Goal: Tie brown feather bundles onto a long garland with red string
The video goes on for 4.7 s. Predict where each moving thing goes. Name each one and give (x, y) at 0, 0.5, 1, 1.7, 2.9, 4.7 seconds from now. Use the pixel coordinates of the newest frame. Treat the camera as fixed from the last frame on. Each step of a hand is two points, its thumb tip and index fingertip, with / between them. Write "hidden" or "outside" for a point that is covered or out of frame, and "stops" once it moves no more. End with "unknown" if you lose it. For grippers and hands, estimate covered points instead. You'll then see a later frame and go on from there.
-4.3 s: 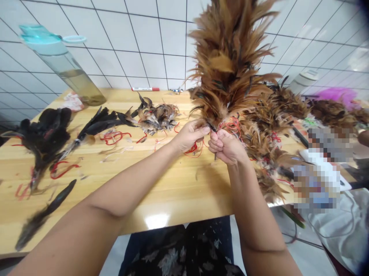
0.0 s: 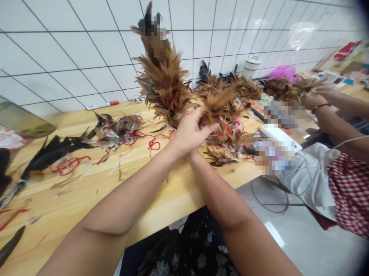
long brown feather garland: (158, 73) (157, 69) (141, 60) (141, 57) (171, 54) (131, 64)
brown feather bundle: (218, 106) (165, 109) (167, 111) (165, 110) hidden hidden
red binding string: (157, 143) (158, 146) (160, 149) (148, 144) (160, 152) (149, 153)
left hand: (218, 125)/(214, 119) (177, 127)/(175, 123) (183, 124)/(176, 120) (178, 122)/(172, 119) (176, 124)/(177, 128) (174, 131)/(172, 132)

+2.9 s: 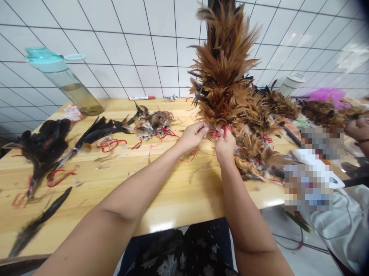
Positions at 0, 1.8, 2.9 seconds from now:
long brown feather garland: (224, 65) (191, 71) (172, 97)
red binding string: (190, 153) (186, 153) (174, 143)
left hand: (209, 130)/(209, 133) (209, 136)/(205, 137) (211, 125)/(212, 126)
right hand: (219, 129)/(213, 133) (208, 141)/(205, 146) (210, 131)/(209, 135)

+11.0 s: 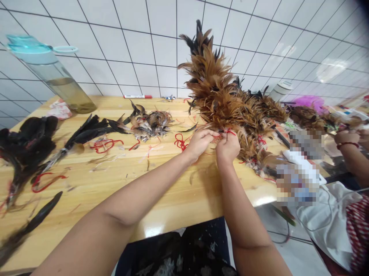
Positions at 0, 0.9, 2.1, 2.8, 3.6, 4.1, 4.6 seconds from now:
long brown feather garland: (213, 83) (194, 88) (184, 88) (177, 75) (190, 85) (221, 88) (203, 83)
red binding string: (182, 143) (183, 144) (181, 142) (190, 153) (190, 153) (182, 141) (182, 144)
left hand: (214, 137)/(219, 138) (223, 131)/(218, 135) (219, 130)/(211, 130) (211, 127)/(209, 126) (210, 143)/(208, 141) (215, 135)/(213, 135) (220, 135)/(215, 131)
right hand: (226, 137)/(222, 135) (222, 134)/(219, 132) (219, 135)/(217, 138) (205, 136)/(204, 136) (207, 140)/(208, 148) (217, 129)/(219, 138) (216, 137)/(210, 139)

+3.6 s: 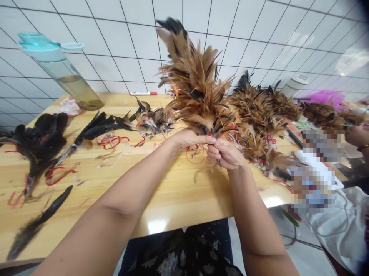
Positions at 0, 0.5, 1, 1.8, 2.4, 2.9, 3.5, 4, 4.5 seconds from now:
long brown feather garland: (196, 81) (229, 83) (210, 78) (215, 79) (213, 76) (237, 71) (212, 82) (189, 109) (177, 101)
red binding string: (195, 152) (186, 139) (186, 142) (195, 150) (195, 150) (186, 139) stops
left hand: (217, 142)/(214, 140) (222, 133)/(219, 133) (227, 134)/(222, 129) (222, 129)/(216, 129) (223, 131)/(218, 126) (222, 134)/(220, 136) (223, 136)/(224, 139) (218, 135)/(218, 139) (220, 127)/(219, 128)
right hand: (213, 139)/(213, 147) (224, 127)/(225, 137) (222, 135)/(216, 137) (219, 132)/(215, 139) unknown

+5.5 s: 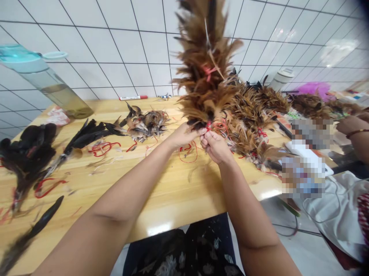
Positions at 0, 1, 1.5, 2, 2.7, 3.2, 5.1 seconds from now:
long brown feather garland: (206, 69) hidden hidden (214, 83) (194, 84) (202, 79) (215, 69)
small brown feather bundle: hidden (283, 160) (280, 159) (264, 115) (198, 129) (200, 125) (206, 118)
red binding string: (187, 151) (179, 141) (179, 141) (179, 141) (188, 150) (190, 150) (194, 153)
left hand: (208, 131)/(202, 134) (236, 147)/(242, 147) (266, 159)/(266, 160) (259, 116)/(260, 116) (199, 132)/(203, 131) (201, 130)/(203, 126) (212, 134)/(212, 136)

